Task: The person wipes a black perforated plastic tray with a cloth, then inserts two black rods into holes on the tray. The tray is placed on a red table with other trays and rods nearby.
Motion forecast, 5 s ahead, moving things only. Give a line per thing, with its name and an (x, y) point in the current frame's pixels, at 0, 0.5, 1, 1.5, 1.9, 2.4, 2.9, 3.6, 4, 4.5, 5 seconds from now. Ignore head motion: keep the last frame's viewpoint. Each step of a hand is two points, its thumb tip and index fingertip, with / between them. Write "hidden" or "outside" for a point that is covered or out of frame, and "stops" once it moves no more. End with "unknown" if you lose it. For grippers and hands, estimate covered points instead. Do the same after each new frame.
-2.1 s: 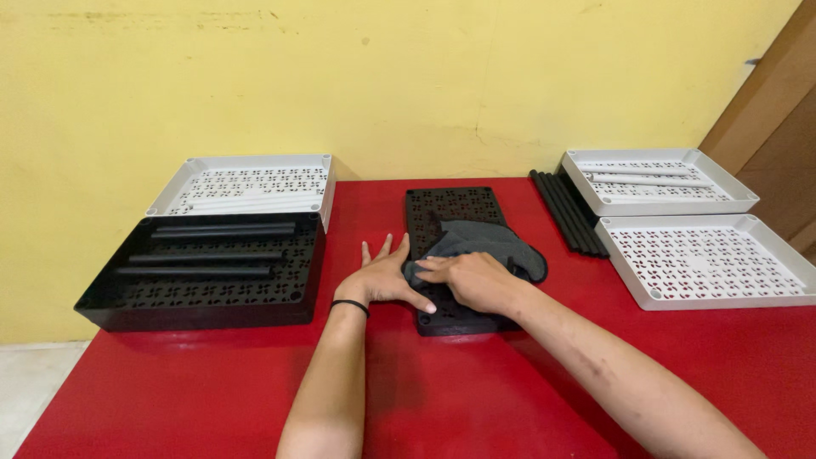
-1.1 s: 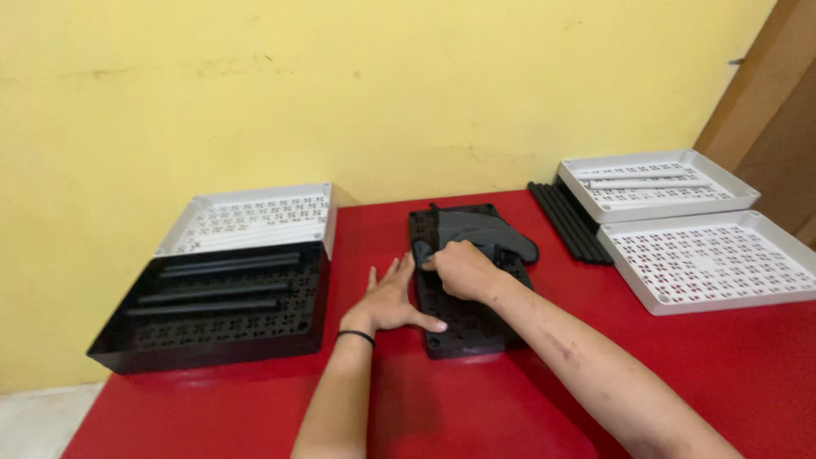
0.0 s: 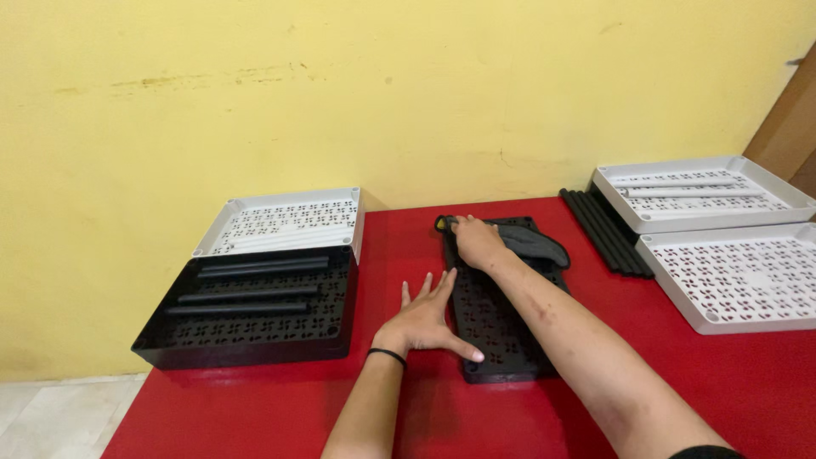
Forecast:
black perforated plastic tray: (504, 296) (510, 294) (509, 298) (505, 292) (514, 294) (512, 296) (508, 288) (529, 270) (513, 254) stops
gray and yellow cloth: (513, 242) (543, 327) (530, 293) (510, 242) (557, 312) (530, 254) (568, 311) (586, 334) (563, 321) (543, 220) (546, 264)
left hand: (473, 363)/(446, 265) (471, 359)/(451, 266) (470, 363)/(449, 269) (478, 360)/(453, 270) (486, 359)/(463, 269) (496, 356)/(466, 274) (485, 296)/(459, 268) (506, 282)/(456, 241) (494, 275)/(455, 239) (493, 271)/(508, 238) (503, 267)/(485, 254)
right hand: (462, 239)/(447, 220) (488, 345)/(481, 334) (478, 283)/(470, 268) (464, 242)/(461, 227) (495, 317)/(492, 286) (481, 237)/(480, 213) (515, 328)/(510, 308) (526, 299)/(518, 280) (537, 286)/(531, 265) (559, 214)/(546, 192) (544, 225)/(533, 206)

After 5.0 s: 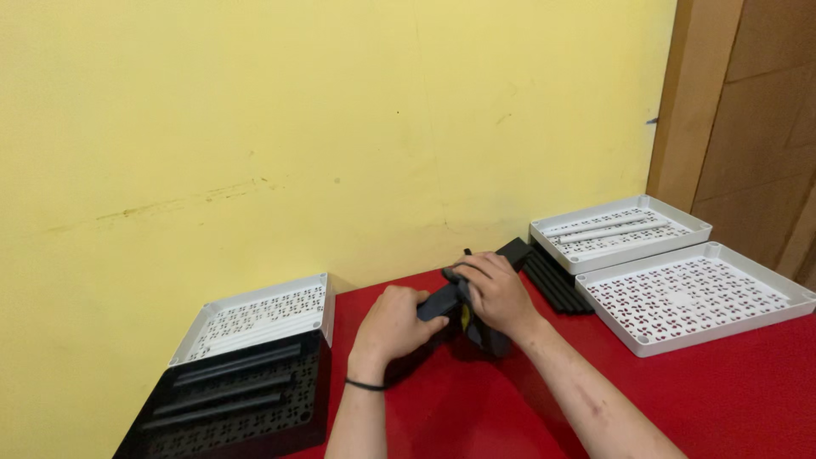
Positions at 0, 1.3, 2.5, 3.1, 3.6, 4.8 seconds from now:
black perforated plastic tray: (453, 310) (422, 345) (438, 284) (471, 308) (471, 298) (413, 339)
gray and yellow cloth: (482, 312) (495, 299) (496, 298) (541, 276) (525, 295) (497, 353)
left hand: (442, 323)/(426, 313) (379, 342)/(362, 308) (414, 303)/(380, 274) (455, 316)/(430, 288) (442, 308)/(430, 277) (481, 322)/(460, 273)
right hand: (473, 280)/(459, 265) (488, 258)/(486, 262) (499, 224)/(485, 234) (458, 266)/(462, 265) (478, 246)/(486, 260) (475, 258)/(481, 286)

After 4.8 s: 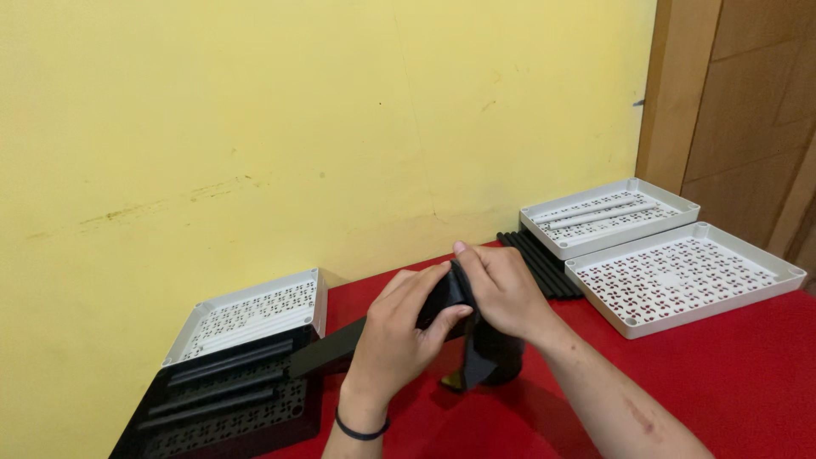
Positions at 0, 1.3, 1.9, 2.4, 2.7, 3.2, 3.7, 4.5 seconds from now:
black perforated plastic tray: (402, 334) (444, 326) (461, 332) (450, 323) (472, 328) (450, 329) (454, 323) (429, 323)
gray and yellow cloth: (487, 344) (532, 277) (524, 291) (536, 277) (530, 284) (535, 281) (551, 289) (515, 301)
left hand: (469, 313)/(445, 265) (427, 332)/(393, 298) (408, 356)/(384, 332) (402, 336)/(368, 317) (427, 348)/(393, 324) (403, 340)/(366, 322) (411, 337)/(378, 309) (439, 369)/(415, 270)
right hand: (462, 250)/(470, 278) (461, 256)/(475, 249) (417, 300)/(425, 299) (450, 261)/(462, 271) (412, 307)/(424, 302) (446, 273)/(456, 279) (438, 286)/(448, 287) (456, 274)/(455, 293)

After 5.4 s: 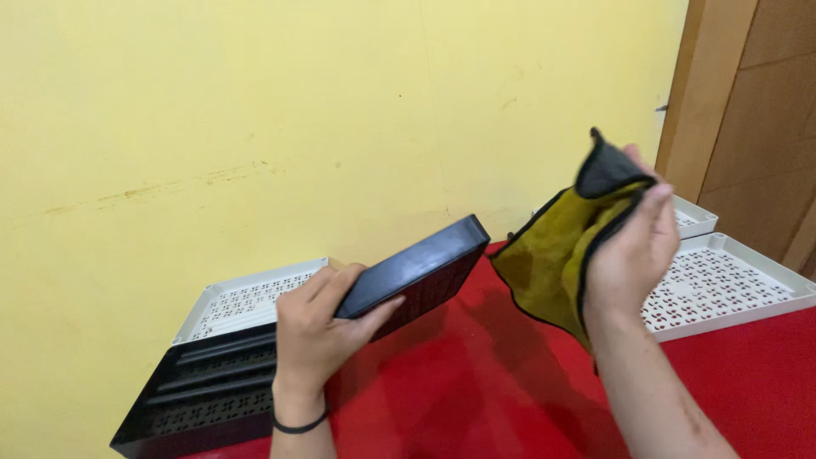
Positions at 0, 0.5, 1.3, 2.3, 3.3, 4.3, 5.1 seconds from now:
black perforated plastic tray: (411, 280) (428, 297) (457, 294) (465, 306) (464, 261) (448, 271) (437, 304)
gray and yellow cloth: (567, 249) (495, 325) (527, 287) (545, 300) (483, 261) (519, 315) (481, 307)
left hand: (393, 296)/(359, 268) (424, 303)/(396, 272) (436, 310)/(434, 271) (440, 315)/(424, 275) (417, 281)/(404, 243) (413, 303)/(394, 258) (418, 297)/(380, 289)
right hand: (669, 177)/(624, 145) (471, 241)/(464, 223) (448, 265)/(446, 260) (459, 268)/(459, 264) (424, 288)/(418, 258) (525, 206)/(524, 235) (446, 272)/(457, 253)

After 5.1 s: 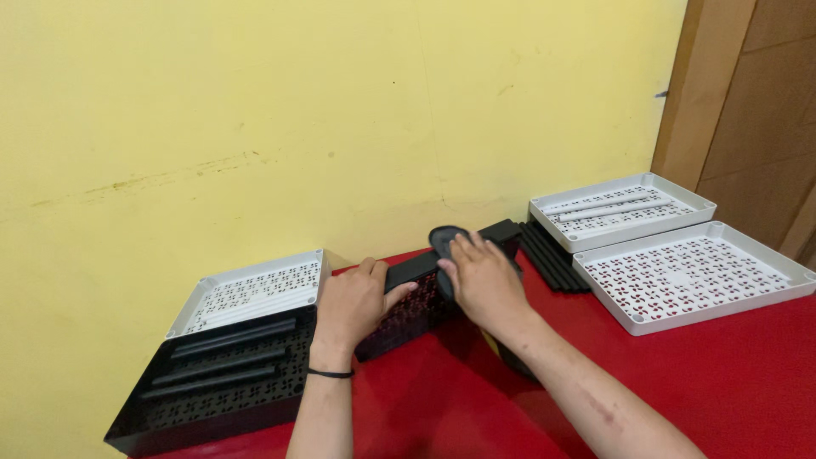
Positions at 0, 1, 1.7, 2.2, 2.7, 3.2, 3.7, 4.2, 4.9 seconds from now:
black perforated plastic tray: (433, 293) (443, 302) (446, 302) (464, 298) (480, 297) (486, 288) (451, 301) (449, 307) (380, 262)
gray and yellow cloth: (478, 296) (486, 320) (476, 330) (478, 342) (480, 344) (480, 339) (490, 313) (479, 329) (494, 341)
left hand: (414, 286)/(376, 278) (401, 313)/(385, 292) (393, 324)/(373, 305) (402, 322)/(383, 305) (407, 323)/(393, 308) (407, 323)/(394, 306) (392, 278)/(378, 266) (359, 275)/(361, 295) (350, 257)/(327, 249)
right hand: (443, 261)/(454, 242) (479, 237)/(477, 233) (452, 260)/(450, 248) (440, 272)/(436, 259) (434, 286)/(431, 272) (413, 303)/(410, 285) (448, 255)/(447, 244) (413, 313)/(412, 276) (485, 279)/(494, 267)

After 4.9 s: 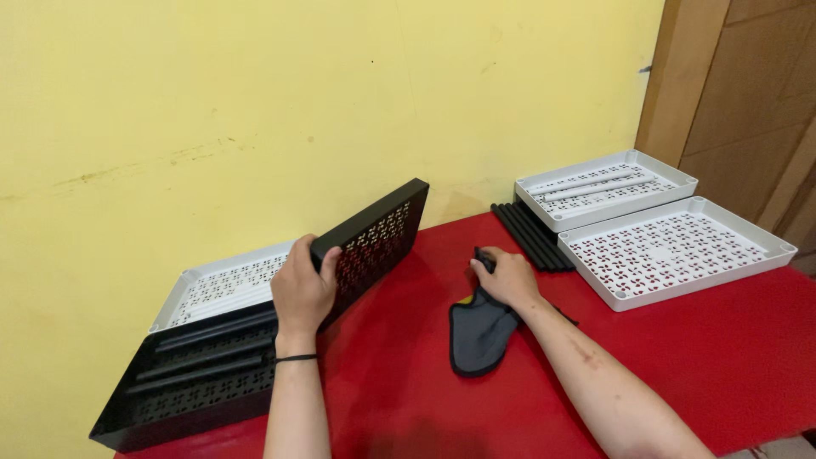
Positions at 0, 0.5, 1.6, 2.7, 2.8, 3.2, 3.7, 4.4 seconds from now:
black perforated plastic tray: (366, 252) (395, 267) (405, 285) (413, 271) (413, 271) (413, 271) (392, 287) (392, 288)
gray and yellow cloth: (487, 325) (499, 351) stops
black rod: hidden (519, 237) (512, 227) (512, 229) (504, 228) (461, 236) (534, 213) (487, 205)
left hand: (337, 248)/(314, 240) (365, 322)/(357, 308) (445, 316)/(428, 281) (484, 234)/(473, 225) (478, 235)/(467, 226) (376, 228)/(359, 228) (413, 324)/(428, 300) (432, 314)/(429, 297)
right hand: (477, 264)/(486, 251) (517, 270)/(527, 260) (530, 262)/(535, 258) (559, 236)/(554, 222) (548, 236)/(548, 219) (486, 268)/(488, 254) (485, 253)/(497, 243) (472, 258)/(487, 244)

